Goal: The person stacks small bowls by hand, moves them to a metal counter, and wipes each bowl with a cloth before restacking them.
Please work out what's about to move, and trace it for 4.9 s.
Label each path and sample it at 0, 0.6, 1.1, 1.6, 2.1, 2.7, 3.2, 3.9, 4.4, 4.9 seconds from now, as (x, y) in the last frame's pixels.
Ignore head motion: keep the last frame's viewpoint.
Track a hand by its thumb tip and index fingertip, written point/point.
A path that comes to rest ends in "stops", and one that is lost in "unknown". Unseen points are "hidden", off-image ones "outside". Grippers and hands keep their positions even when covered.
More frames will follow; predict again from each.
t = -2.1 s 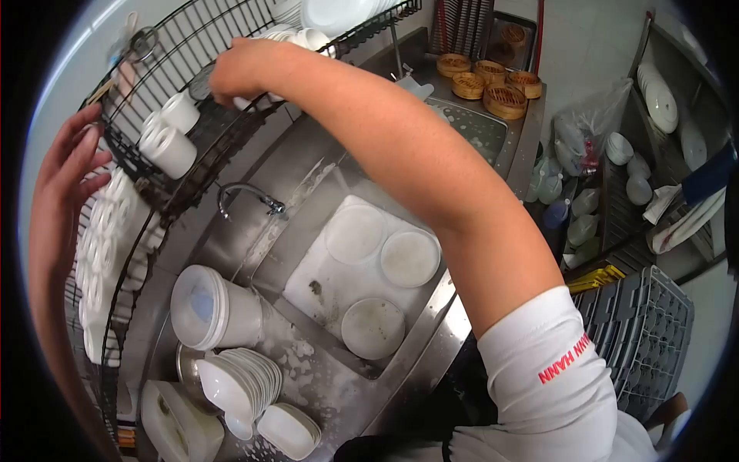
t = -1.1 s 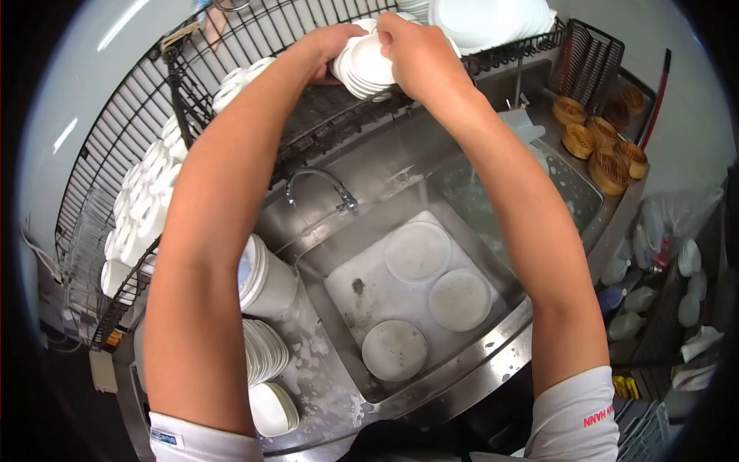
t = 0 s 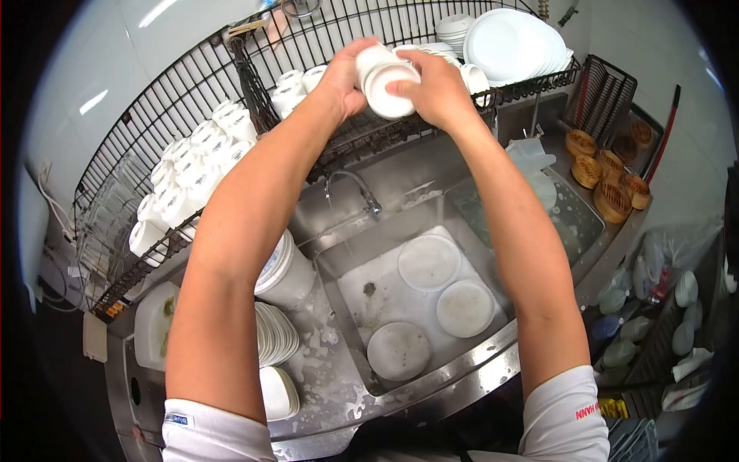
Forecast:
stack of small white bowls: (375, 65) (353, 247) (185, 399) outside hidden hidden hidden hidden hidden hidden
short stack of small white bowls: (393, 90) (403, 328) (212, 429) outside hidden hidden hidden hidden hidden hidden
left hand: (375, 36)/(388, 47) (352, 264)/(360, 225) (191, 426)/(160, 399) outside unknown
right hand: (391, 89)/(401, 56) (417, 319)/(439, 262) (213, 413)/(218, 382) outside unknown

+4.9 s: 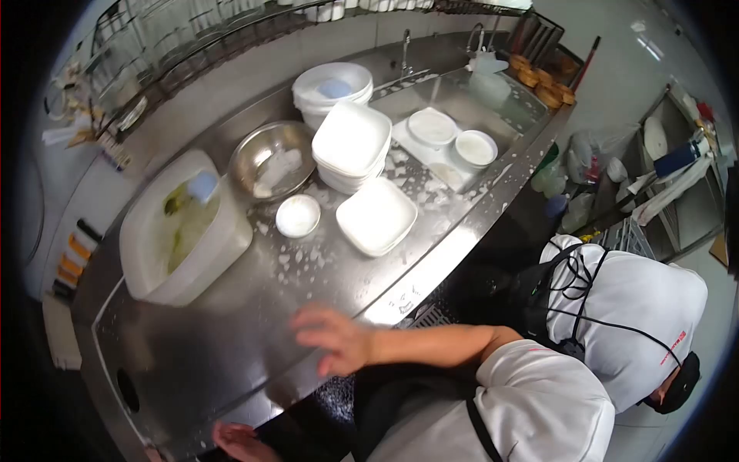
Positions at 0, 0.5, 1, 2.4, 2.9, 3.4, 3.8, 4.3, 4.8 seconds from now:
stack of small white bowls: hidden outside outside outside outside (419, 29) (233, 337) outside outside
stack of small white bowls: hidden outside outside outside outside (440, 27) (275, 274) outside outside
left hand: (229, 443)/(216, 421) (388, 56)/outside outside outside outside outside (260, 344)/(190, 348) outside outside
right hand: (317, 375)/(295, 334) (526, 6)/outside (483, 1)/outside (485, 8)/outside outside outside (301, 298)/(222, 285) outside outside

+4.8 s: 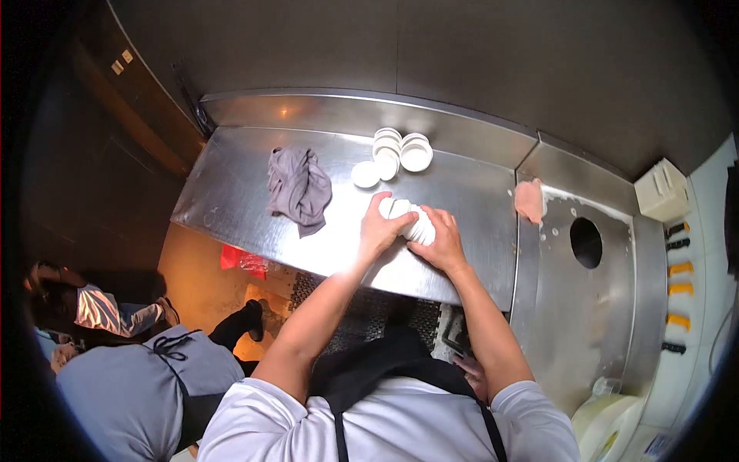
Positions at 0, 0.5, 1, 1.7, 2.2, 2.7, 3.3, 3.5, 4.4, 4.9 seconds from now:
stack of small white bowls: (397, 214) (396, 185) (390, 181) (390, 181) (390, 181) (390, 181) (390, 181) (390, 181) (408, 190) (406, 194)
stack of small white bowls: (421, 229) (429, 183) (432, 179) (432, 179) (432, 179) (432, 179) (432, 179) (433, 179) (431, 196) (431, 200)
gray-purple cloth: (299, 188) (299, 188) (299, 188) (282, 192) (283, 198) (352, 240) (344, 235) (352, 236) stops
left hand: (412, 216)/(386, 196) (400, 198)/(376, 168) (379, 206)/(362, 171) (259, 166)/(270, 163) (213, 154)/(219, 164) (273, 224)/(279, 226) (312, 210)/(322, 193) (343, 198)/(346, 164) (416, 208)/(414, 171) (415, 206)/(412, 174)
right hand: (414, 245)/(423, 209) (421, 205)/(442, 167) (417, 205)/(455, 164) (337, 209)/(356, 187) (366, 208)/(372, 199) (428, 234)/(408, 231) (401, 211)/(415, 211) (426, 201)/(444, 170) (423, 207)/(424, 171) (422, 211)/(424, 176)

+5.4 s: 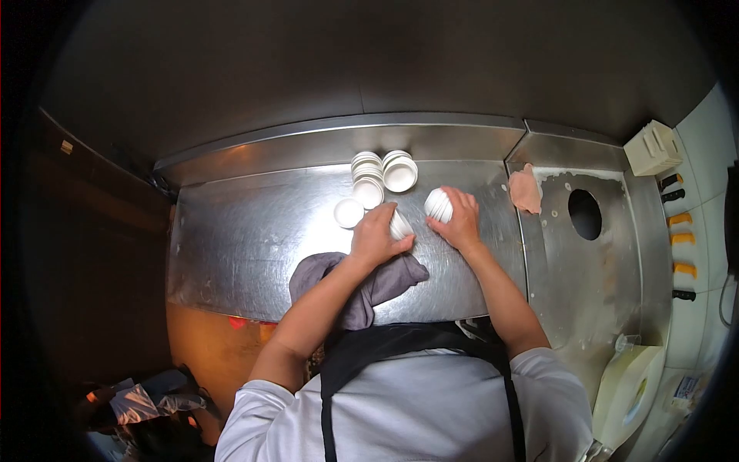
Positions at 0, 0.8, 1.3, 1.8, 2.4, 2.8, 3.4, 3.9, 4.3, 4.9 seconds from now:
stack of small white bowls: (396, 226) (373, 227) (370, 228) (387, 240) (470, 276) (319, 257) (296, 283) (311, 303) (313, 299) (304, 281)
stack of small white bowls: (440, 206) (434, 176) stops
gray-purple cloth: (363, 285) (363, 285) (363, 285) (363, 285) (363, 285) (363, 285) (384, 267) (406, 281) (373, 287) (364, 291)
left hand: (411, 236)/(394, 206) (360, 215)/(364, 200) (333, 212)/(364, 204) (362, 217)/(386, 215) (466, 244)/(494, 249) (282, 234)/(325, 225) (261, 257)/(306, 258) (276, 268)/(328, 286) (282, 265)/(329, 280) (270, 249)/(312, 256)
right hand: (432, 219)/(444, 189) (469, 183)/(472, 173) (349, 254)/(373, 207) (365, 261)/(394, 224) (460, 321)/(498, 282) (386, 277)/(399, 274) (459, 264)/(436, 242) (455, 283)/(434, 255) (373, 292)/(365, 293) (411, 282)/(420, 282)

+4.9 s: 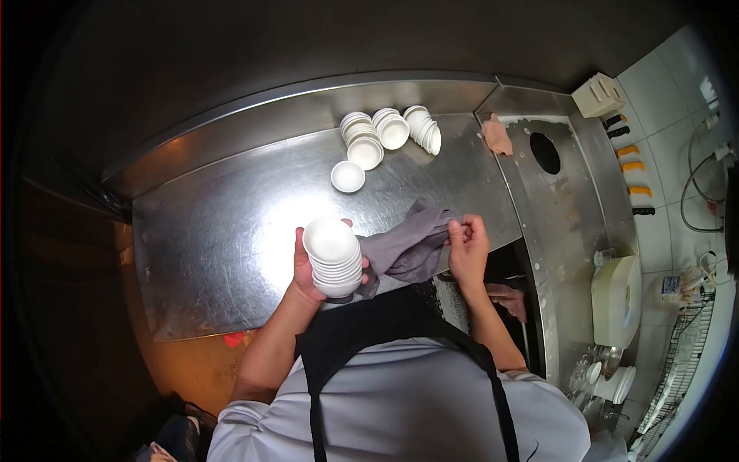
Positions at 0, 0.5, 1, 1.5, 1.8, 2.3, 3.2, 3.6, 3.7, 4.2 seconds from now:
stack of small white bowls: (334, 256) (341, 272) (308, 267) (337, 268) (339, 263) (327, 257) (258, 257) (280, 243) (279, 242) (263, 236)
gray-purple cloth: (406, 246) (403, 239) (413, 238) (386, 238) (374, 222) (364, 209) (335, 214) (335, 214) (331, 214) (324, 198)
small white bowl: hidden hidden hidden (341, 245) (334, 230) (322, 206) (252, 160) stops
small white bowl: hidden hidden hidden hidden hidden hidden hidden (287, 211) (284, 213) (280, 161)
left hand: (293, 227)/(349, 221) (293, 239)/(361, 233) (265, 245)/(320, 229) (320, 227)/(356, 236) (317, 218)/(352, 224) (294, 226)/(331, 225) (233, 231)/(261, 226) (266, 211)/(292, 209) (267, 210)/(291, 209) (242, 212)/(267, 208)
right hand: (451, 223)/(458, 223) (417, 215)/(405, 211) (446, 226)/(422, 213) (345, 240)/(342, 228) (335, 228)/(334, 220) (328, 205)/(329, 200) (291, 204)/(293, 201) (290, 210)/(292, 205) (285, 213)/(286, 207) (286, 169)/(289, 168)

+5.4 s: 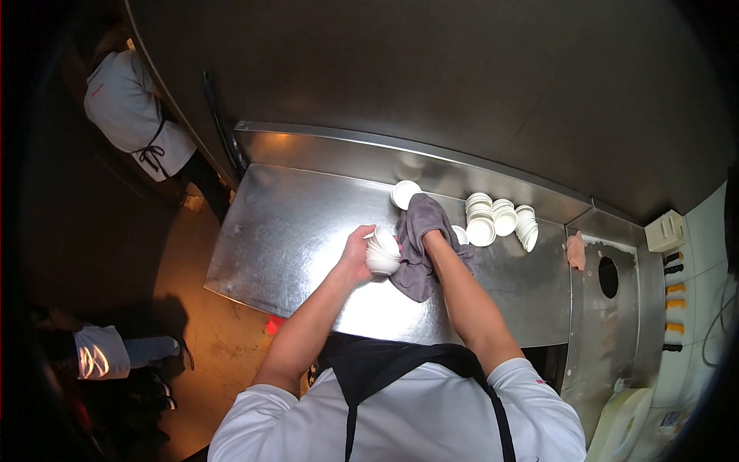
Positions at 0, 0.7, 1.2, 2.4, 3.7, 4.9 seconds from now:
stack of small white bowls: (383, 252) (387, 256) (378, 251) (382, 257) (380, 256) (373, 239)
small white bowl: hidden (391, 239) (403, 206) (404, 189) hidden hidden
small white bowl: hidden hidden hidden (415, 216) (403, 188) hidden
small white bowl: hidden hidden hidden hidden (387, 227) (401, 186)
left hand: (372, 223)/(397, 236) (389, 219)/(410, 229) (367, 223)/(389, 234) (371, 223)/(392, 238) (371, 212)/(396, 225) (351, 207)/(363, 216)
right hand: (412, 204)/(414, 205) (394, 234)/(397, 231) (409, 205)/(412, 201) (415, 214)/(419, 211) (395, 228)/(399, 222) (384, 239)/(384, 229)

